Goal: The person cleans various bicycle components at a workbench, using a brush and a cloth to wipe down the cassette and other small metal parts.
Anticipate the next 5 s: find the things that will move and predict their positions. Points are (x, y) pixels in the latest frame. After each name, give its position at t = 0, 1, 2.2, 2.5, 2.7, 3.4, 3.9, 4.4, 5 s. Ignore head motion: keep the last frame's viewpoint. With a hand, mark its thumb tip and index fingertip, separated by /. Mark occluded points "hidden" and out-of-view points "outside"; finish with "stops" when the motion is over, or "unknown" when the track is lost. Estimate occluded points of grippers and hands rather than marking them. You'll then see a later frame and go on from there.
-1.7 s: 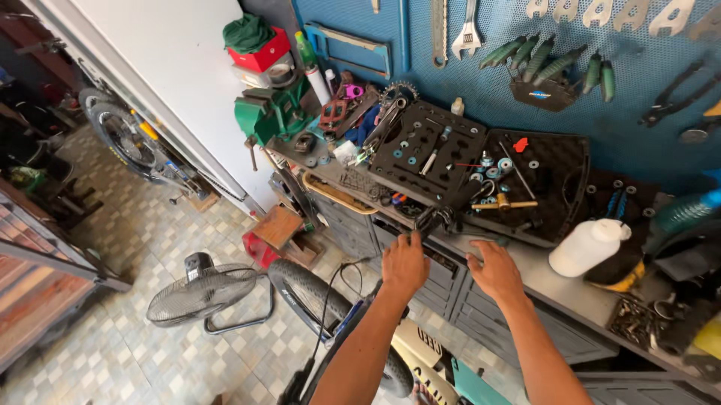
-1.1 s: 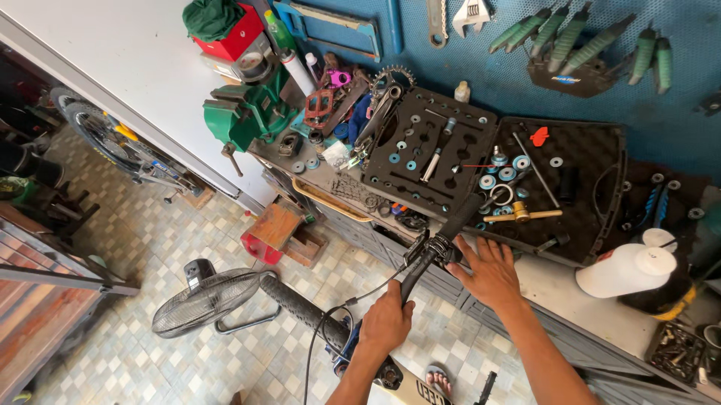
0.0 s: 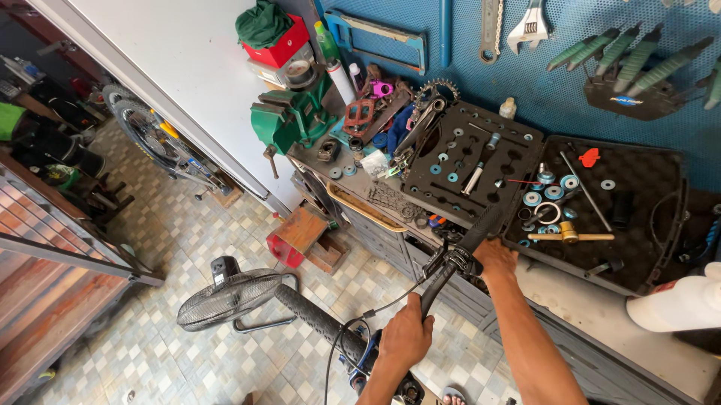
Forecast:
cream and teal mountain bike: (383, 366) (382, 374) (399, 371) (386, 367) (375, 358) (366, 337) (426, 373) outside outside
large adjustable wrench with teal handle: (531, 23) (531, 23) (531, 23) (531, 23) (531, 23) outside (577, 202) outside outside
small metal cassette lockring tool: hidden hidden (515, 243) (530, 211) hidden hidden hidden hidden hidden
left hand: (431, 319)/(416, 309) (432, 321)/(417, 313) (437, 308)/(422, 298) (436, 306)/(422, 296) (437, 303)/(423, 293) (437, 302)/(430, 290) (488, 305)/(473, 273) outside outside
right hand: (460, 253)/(481, 231) (479, 242)/(481, 239) (527, 249)/(510, 241) (546, 185)/(524, 195) (551, 70)/(545, 92) outside (535, 206)/(544, 189) outside outside

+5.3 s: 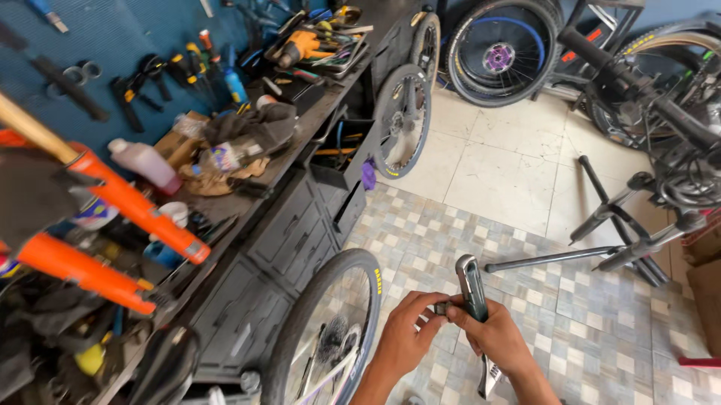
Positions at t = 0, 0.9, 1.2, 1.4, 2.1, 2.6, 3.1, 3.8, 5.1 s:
large adjustable wrench with teal handle: (478, 312) (519, 72) (500, 38) (502, 11) outside outside (436, 14) (456, 118) (477, 176)
small metal cassette lockring tool: (440, 307) (491, 101) (481, 63) (487, 29) outside (418, 7) (434, 52) (459, 140) hidden
black Maxxis rear wheel with cassette: (401, 120) (401, 120) (401, 120) (401, 120) (402, 104) (414, 122) (473, 120) (489, 131) (500, 179)
left hand: (444, 322)/(447, 299) (489, 102)/(484, 110) (484, 66)/(477, 70) (459, 58)/(452, 62) (404, 87)/(390, 82) (436, 101)/(426, 100) (485, 98)/(488, 107) (513, 104)/(529, 113) (528, 155)/(545, 163)
right hand: (452, 311)/(449, 308) (494, 106)/(489, 106) (488, 63)/(484, 67) (492, 31)/(490, 35) (449, 0)/(445, 5) (422, 6)/(418, 12) (432, 49)/(430, 56) (458, 138)/(454, 143) (477, 189)/(473, 192)

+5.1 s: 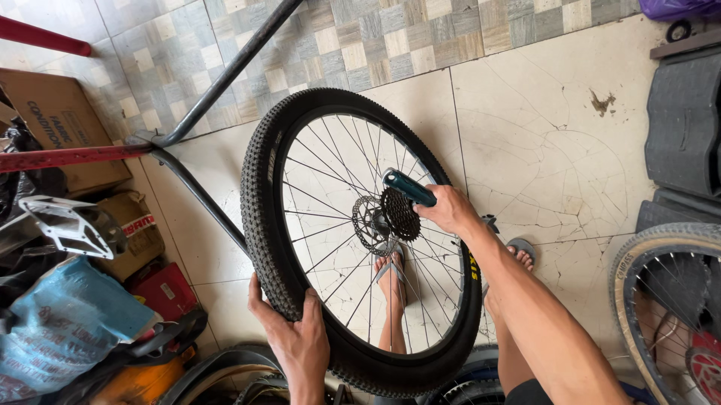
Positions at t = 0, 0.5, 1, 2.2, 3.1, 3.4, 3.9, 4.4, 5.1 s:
large adjustable wrench with teal handle: (427, 198) (425, 200) (421, 211) (420, 206) (421, 203) (415, 207) (442, 189) (455, 187) (430, 202)
black Maxxis rear wheel with cassette: (370, 234) (369, 232) (374, 241) (397, 245) (398, 240) (395, 242) (398, 237) (406, 240) (394, 240)
left hand: (307, 292)/(251, 274) (302, 293)/(250, 273) (302, 320)/(267, 316) (328, 329)/(300, 332) (330, 326)/(301, 330) (332, 328)/(303, 332) (332, 311)/(306, 312) (339, 311)/(313, 313) (339, 314)/(307, 316)
right hand: (415, 208)/(423, 202) (414, 207)/(421, 204) (411, 221)/(415, 212) (414, 218)/(405, 204) (411, 214)/(406, 202) (409, 217)/(404, 205) (434, 194)/(441, 165) (450, 196)/(459, 165) (435, 204)/(440, 174)

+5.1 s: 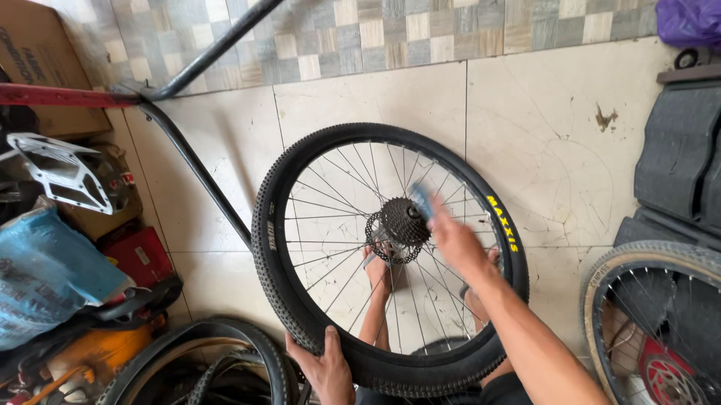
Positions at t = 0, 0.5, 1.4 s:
large adjustable wrench with teal handle: (433, 216) (440, 222) (512, 249)
black Maxxis rear wheel with cassette: (390, 252) (394, 255) (408, 247)
left hand: (329, 329)/(293, 328) (333, 322)/(294, 321) (369, 300)/(315, 296)
right hand: (438, 218)/(445, 188) (438, 226)/(442, 195) (497, 242)/(500, 237)

